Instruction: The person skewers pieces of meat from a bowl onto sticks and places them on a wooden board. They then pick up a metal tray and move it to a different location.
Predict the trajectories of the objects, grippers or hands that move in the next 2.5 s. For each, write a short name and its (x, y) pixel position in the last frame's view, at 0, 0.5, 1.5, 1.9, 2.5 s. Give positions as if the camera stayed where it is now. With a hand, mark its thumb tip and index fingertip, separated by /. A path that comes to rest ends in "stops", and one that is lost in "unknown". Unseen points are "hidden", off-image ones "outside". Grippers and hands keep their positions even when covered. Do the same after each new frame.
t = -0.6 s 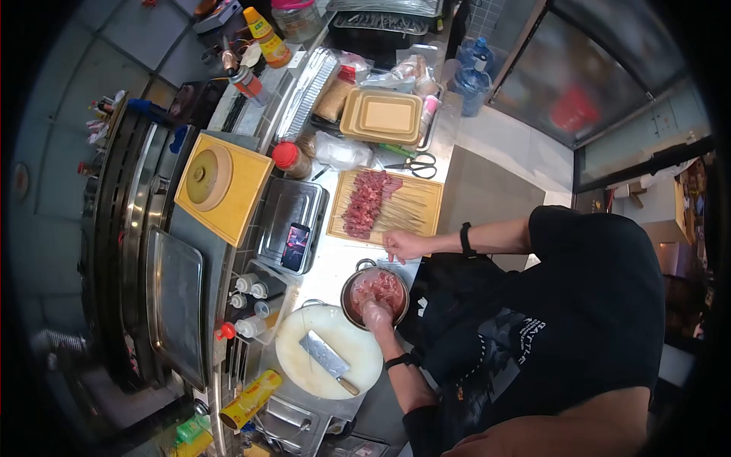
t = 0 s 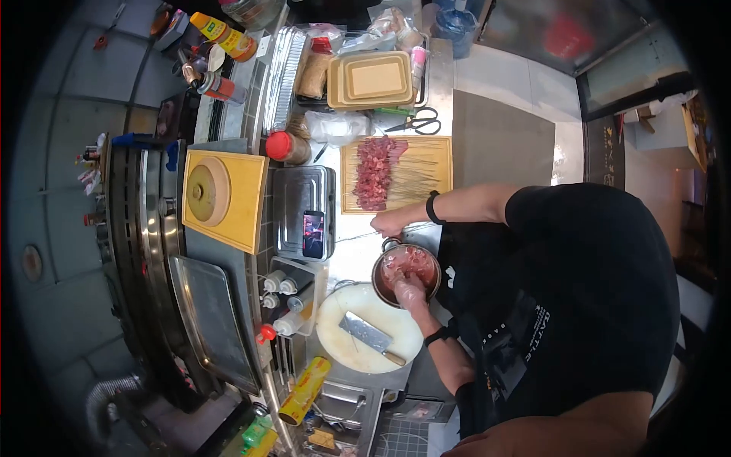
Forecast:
left hand: (410, 271)/(401, 269) (410, 271)/(403, 270) (422, 139)/(393, 138) (410, 120)/(387, 126) (408, 206)/(401, 212)
right hand: (382, 236)/(385, 230) (383, 239)/(385, 234) outside outside outside

